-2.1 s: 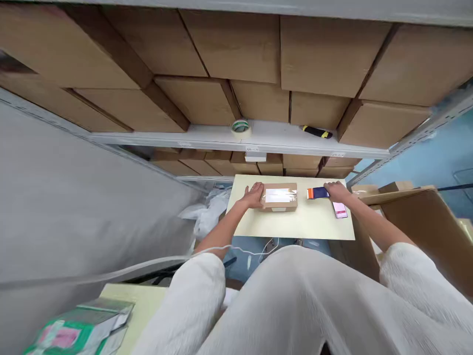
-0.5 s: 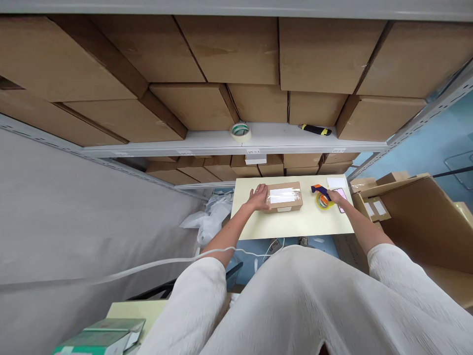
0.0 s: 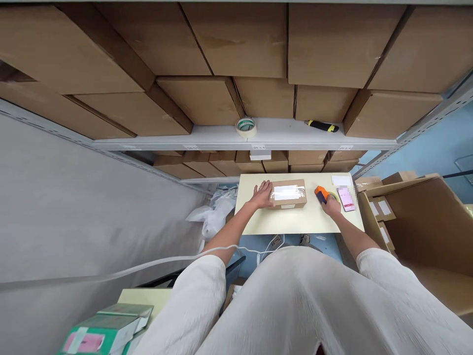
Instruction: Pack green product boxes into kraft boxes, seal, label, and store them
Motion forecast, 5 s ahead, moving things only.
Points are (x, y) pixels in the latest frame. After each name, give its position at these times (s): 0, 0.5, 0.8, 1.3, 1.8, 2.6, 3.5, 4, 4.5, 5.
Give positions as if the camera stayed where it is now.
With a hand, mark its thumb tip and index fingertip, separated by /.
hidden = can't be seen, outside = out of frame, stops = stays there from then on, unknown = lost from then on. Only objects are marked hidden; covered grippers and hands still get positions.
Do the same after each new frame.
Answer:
left hand: (274, 206)/(274, 182) (278, 207)/(278, 188) (276, 209)/(278, 190) (277, 205)/(275, 188) (309, 200)/(311, 188) (334, 190)/(334, 185) (333, 190)/(332, 185) (331, 191)/(330, 186) (331, 191)/(330, 186) (336, 186)/(336, 181)
right hand: (324, 202)/(327, 199) (310, 196)/(313, 189) (284, 204)/(286, 190) (293, 200)/(302, 188) (333, 200)/(336, 193) (348, 183)/(346, 181) (339, 180)/(343, 178) (338, 181)/(345, 177) (348, 180)/(346, 176) (352, 176)/(349, 172)

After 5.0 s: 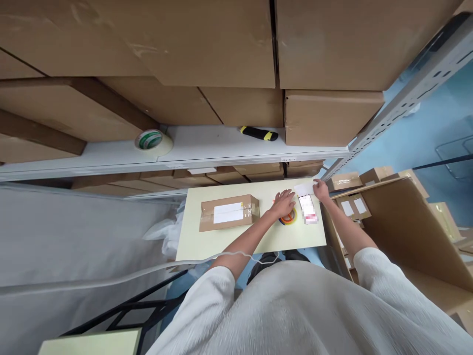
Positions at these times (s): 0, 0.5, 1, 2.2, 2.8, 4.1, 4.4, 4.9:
white adhesive label: (304, 189) (309, 191) (307, 186) (302, 187) (291, 186) (244, 204) (227, 213) (222, 218)
left hand: (294, 202)/(296, 194) (303, 189)/(306, 185) (304, 185)/(305, 181) (289, 185)/(292, 183) (277, 187)/(281, 184) (241, 203)/(239, 198) (220, 209)/(218, 213) (212, 220)/(214, 225)
right hand: (316, 186)/(314, 180) (313, 186)/(311, 188) (307, 186)/(307, 184) (319, 190)/(313, 189) (318, 193)/(315, 191) (263, 201)/(263, 202) (247, 207)/(251, 207) (241, 211)/(241, 201)

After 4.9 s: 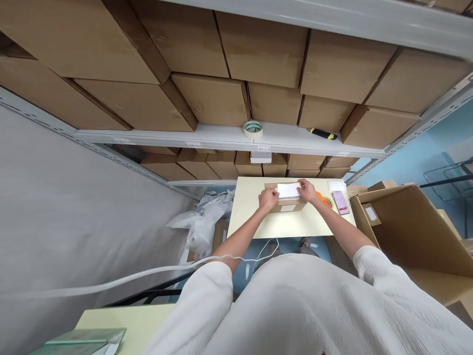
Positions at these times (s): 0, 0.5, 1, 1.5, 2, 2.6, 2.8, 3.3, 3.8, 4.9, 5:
small kraft box: (286, 197) (285, 197) (285, 197) (285, 197) (287, 195) (287, 201) (295, 202) (351, 218) (420, 242) (403, 258) (400, 258)
white adhesive label: (288, 190) (285, 193) (285, 193) (286, 194) (289, 195) (291, 201) (298, 203) (359, 221) (430, 248) (409, 258) (404, 257)
left hand: (277, 193)/(277, 198) (275, 195)/(276, 197) (277, 197)/(280, 192) (284, 203)/(280, 190) (284, 211)/(288, 184) (282, 214)/(293, 192) (289, 215)/(302, 192) (343, 231)/(366, 210) (410, 250)/(441, 237) (390, 242)/(397, 241) (388, 243)/(394, 243)
right hand: (299, 188)/(297, 182) (296, 191)/(293, 183) (293, 192)/(293, 187) (287, 201)/(295, 188) (289, 205)/(297, 189) (290, 217)/(294, 189) (297, 219)/(301, 189) (353, 239)/(364, 209) (416, 260)/(443, 242) (395, 251)/(407, 265) (392, 250)/(403, 264)

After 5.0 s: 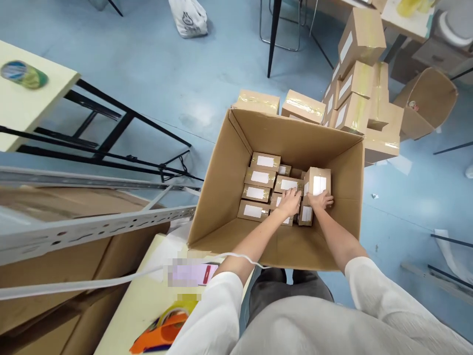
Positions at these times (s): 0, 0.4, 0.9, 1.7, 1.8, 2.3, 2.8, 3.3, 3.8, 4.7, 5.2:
orange and blue tape dispenser: (164, 327) (164, 327) (164, 327) (164, 327) (164, 327) (164, 327) (164, 327) (164, 327) (164, 327) (164, 327) outside
left hand: (297, 205)/(301, 193) (302, 205)/(305, 193) (300, 206)/(302, 198) (298, 206)/(301, 194) (296, 208)/(299, 195) (286, 240)/(286, 220) (243, 341)/(231, 315) outside outside outside outside
right hand: (308, 193)/(324, 191) (307, 192)/(321, 191) (304, 191)/(315, 190) (313, 195)/(315, 192) (315, 197)/(316, 193) (314, 218)/(310, 210) (265, 294)/(257, 285) outside outside outside outside

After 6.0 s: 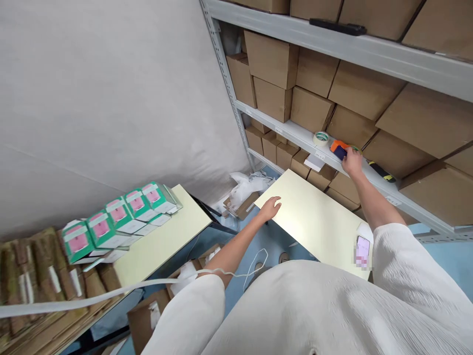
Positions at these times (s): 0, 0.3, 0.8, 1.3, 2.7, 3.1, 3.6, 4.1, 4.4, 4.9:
green product box: (155, 196) (155, 196) (155, 196) (155, 196) (150, 198) (151, 201) (199, 198) (269, 198) (295, 199) (303, 201)
left hand: (279, 203)/(282, 199) (276, 202)/(278, 196) (220, 221)/(221, 213) (134, 265)/(138, 253) (160, 211)/(153, 205) (160, 215)/(151, 207) (196, 222)/(196, 206) (263, 217)/(266, 204) (289, 215)/(292, 205) (293, 213)/(298, 206)
right hand: (345, 154)/(344, 152) (331, 156)/(330, 149) (239, 192)/(233, 190) (164, 228)/(160, 227) (154, 208)/(163, 201) (153, 210)/(164, 203) (196, 211)/(206, 203) (264, 207)/(272, 203) (291, 208)/(297, 206) (297, 210)/(303, 209)

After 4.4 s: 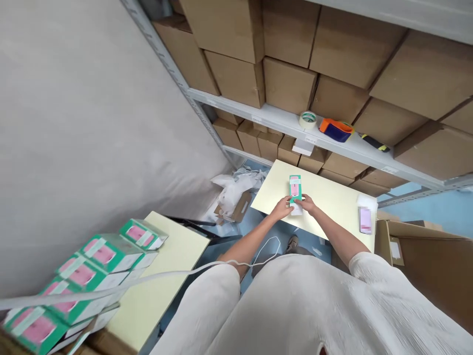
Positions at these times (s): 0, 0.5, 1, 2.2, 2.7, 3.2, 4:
green product box: (296, 190) (302, 189) (300, 189) (302, 182) stops
left hand: (294, 208)/(294, 197) (296, 204)/(298, 196) (293, 205)/(295, 193) (297, 186)/(301, 175) (295, 184)/(297, 175) (294, 185)/(296, 173) (296, 185)/(304, 180)
right hand: (293, 200)/(298, 195) (299, 199)/(303, 196) (299, 201)/(303, 196) (304, 186)/(306, 178) (304, 181)/(307, 176) (305, 178)/(303, 172) (307, 182)/(307, 172)

